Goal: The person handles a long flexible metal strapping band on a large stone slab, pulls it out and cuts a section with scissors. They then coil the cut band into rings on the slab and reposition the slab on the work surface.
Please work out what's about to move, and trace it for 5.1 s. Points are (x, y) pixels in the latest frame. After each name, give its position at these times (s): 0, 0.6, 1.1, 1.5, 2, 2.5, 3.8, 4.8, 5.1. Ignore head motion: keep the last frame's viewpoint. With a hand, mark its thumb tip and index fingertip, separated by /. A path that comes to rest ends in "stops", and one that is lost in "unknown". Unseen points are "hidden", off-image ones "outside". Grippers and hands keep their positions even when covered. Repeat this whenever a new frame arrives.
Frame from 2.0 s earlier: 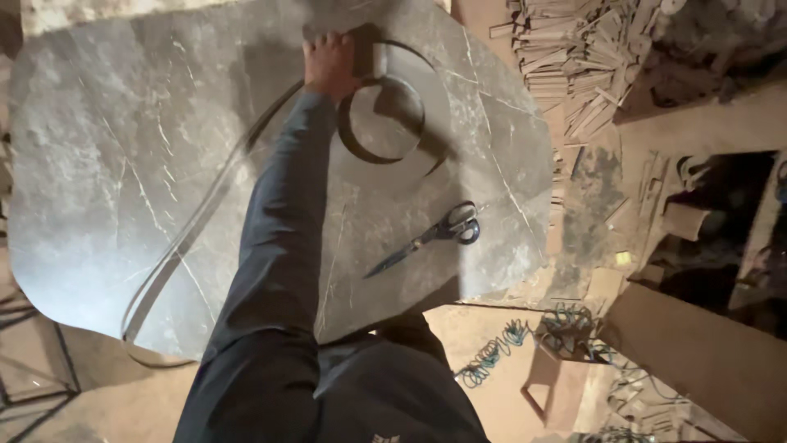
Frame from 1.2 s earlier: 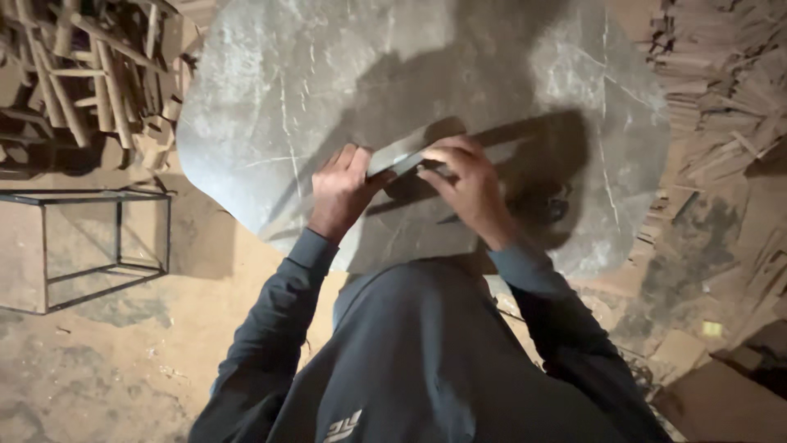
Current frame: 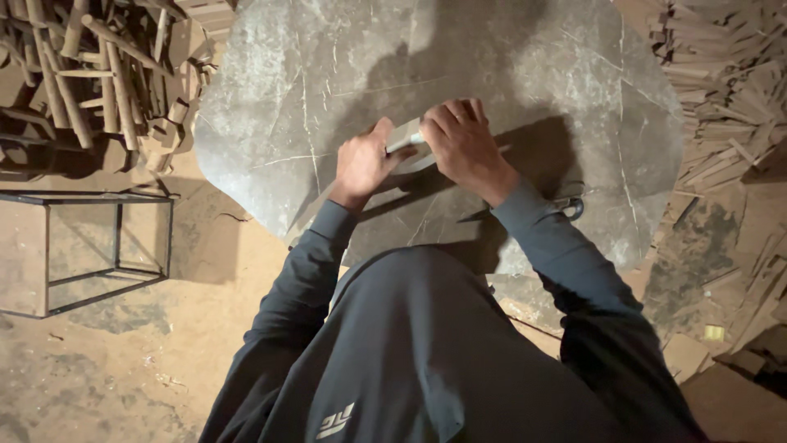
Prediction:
roll of grey banding strip: (412, 141) (418, 131) (421, 137) (425, 137) (424, 138) (428, 139) (442, 215) (436, 182) (433, 187)
piece of white adhesive tape: (414, 138) (425, 131) (417, 121) (419, 126) (416, 132) (424, 137) (460, 238) (474, 179) (485, 193)
left hand: (414, 150)/(389, 137) (416, 141)/(397, 118) (402, 142)/(386, 116) (410, 143)/(390, 126) (406, 137)/(386, 114) (409, 139)/(392, 116) (423, 264)/(421, 250) (432, 241)/(419, 183) (440, 192)/(428, 160)
right hand: (428, 136)/(427, 130) (435, 141)/(433, 136) (440, 120)/(431, 139) (418, 123)/(416, 138) (422, 145)/(419, 154) (428, 150)/(431, 162) (474, 259)/(461, 237) (475, 214)/(476, 177) (479, 222)/(485, 186)

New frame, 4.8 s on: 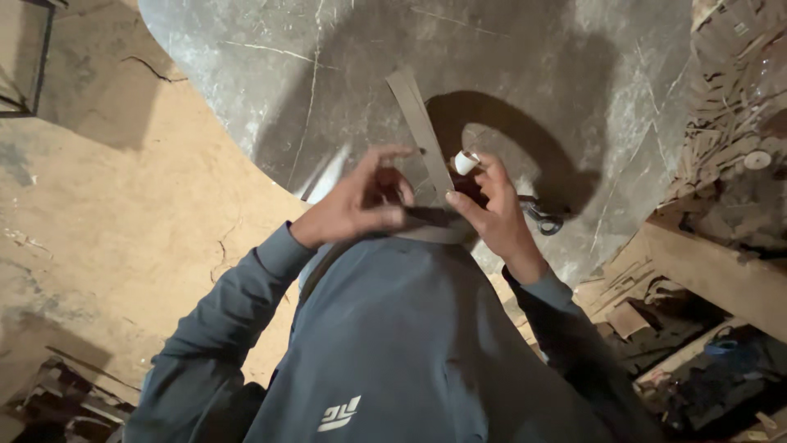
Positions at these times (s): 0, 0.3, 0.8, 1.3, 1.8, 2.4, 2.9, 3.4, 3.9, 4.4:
roll of grey banding strip: (425, 148) (419, 151) (425, 152) (425, 149) (431, 152) (421, 150) (427, 149) (426, 147) (429, 150) (449, 167)
piece of white adhesive tape: (465, 161) (471, 181) (473, 194) (479, 200) (490, 186) (445, 195) (449, 176) (421, 164) hidden hidden
left hand: (407, 216)/(413, 149) (432, 167)/(430, 124) (442, 170)/(440, 140) (445, 173)/(441, 140) (435, 176)/(434, 148) (413, 189)/(401, 157) (410, 189)/(400, 159) (405, 186)/(397, 159) (409, 185)/(405, 142) (447, 178)/(444, 94)
right hand: (451, 196)/(465, 157) (452, 205)/(471, 172) (458, 197)/(476, 183) (458, 197)/(476, 186) (461, 197)/(485, 186) (416, 209)/(441, 195) (430, 185)/(446, 174) (407, 175)/(415, 165) (381, 197)/(382, 186) (434, 169)/(410, 161)

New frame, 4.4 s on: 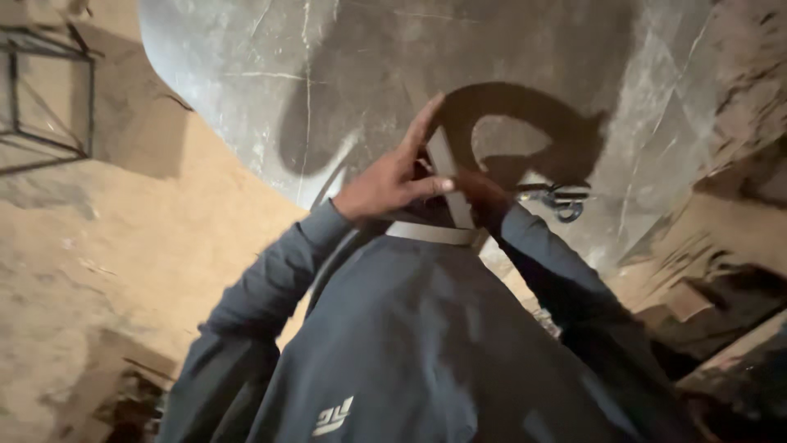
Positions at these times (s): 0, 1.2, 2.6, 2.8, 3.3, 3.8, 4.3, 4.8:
roll of grey banding strip: (448, 172) (486, 149) (410, 176) (400, 142) (365, 76) stops
piece of white adhesive tape: hidden (596, 135) (410, 185) (423, 188) (443, 160) (365, 200) (421, 298) (441, 373)
left hand: (444, 186)/(432, 99) (457, 160)/(469, 125) (360, 176)/(377, 191) (337, 150)/(363, 153) (299, 83)/(293, 92) (358, 210)/(369, 194) (414, 296)/(400, 295) (431, 370)/(432, 365)
right hand: (438, 173)/(415, 167) (543, 163)/(587, 134) (394, 227)/(411, 187) (415, 232)/(430, 196) (442, 183)/(443, 184) (366, 229)/(366, 205) (437, 315)/(445, 282) (448, 378)/(452, 382)

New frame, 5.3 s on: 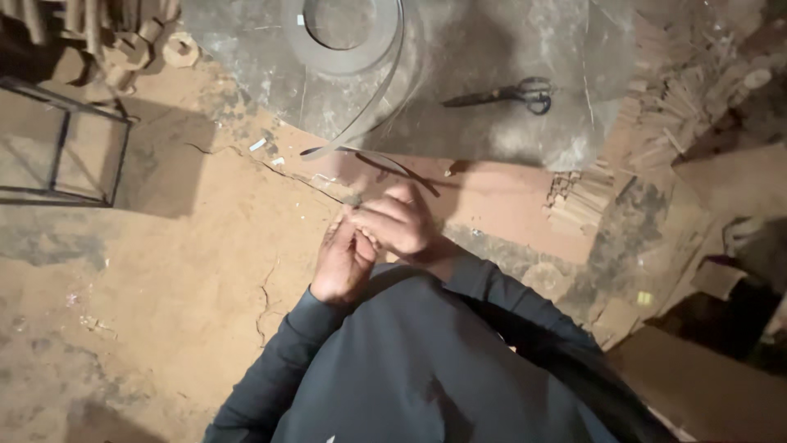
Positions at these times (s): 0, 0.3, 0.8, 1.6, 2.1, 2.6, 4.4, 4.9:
roll of grey banding strip: (342, 20) (342, 20) (342, 20) (342, 20) (342, 16) (347, 25) (470, 66) (467, 43)
piece of white adhesive tape: (354, 207) (316, 243) hidden hidden hidden hidden hidden hidden
left hand: (348, 209)/(362, 211) (300, 230)/(312, 240) (262, 264)/(271, 278) (243, 321)/(229, 326) (244, 280)/(220, 254) (370, 94)/(376, 53) unknown
right hand: (367, 225)/(359, 211) (319, 248)/(304, 231) (329, 228)/(332, 230) (371, 179)/(375, 178) (343, 123)/(358, 121) (520, 235)/(525, 226) (582, 187)/(580, 176) (569, 165)/(571, 156)

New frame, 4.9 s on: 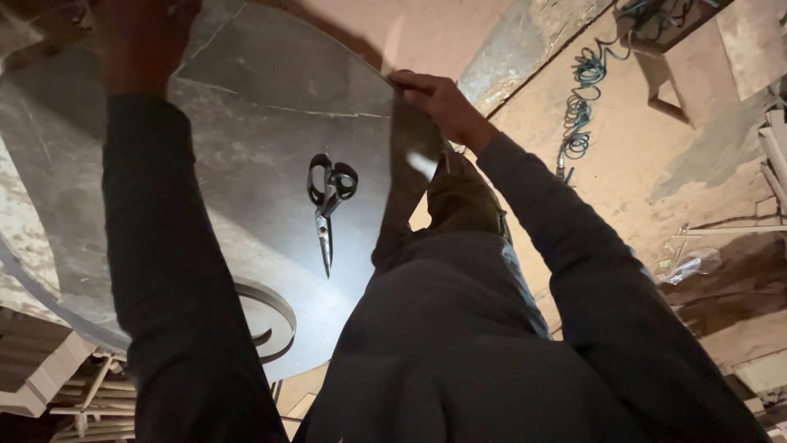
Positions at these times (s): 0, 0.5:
roll of grey banding strip: (256, 322) (275, 326)

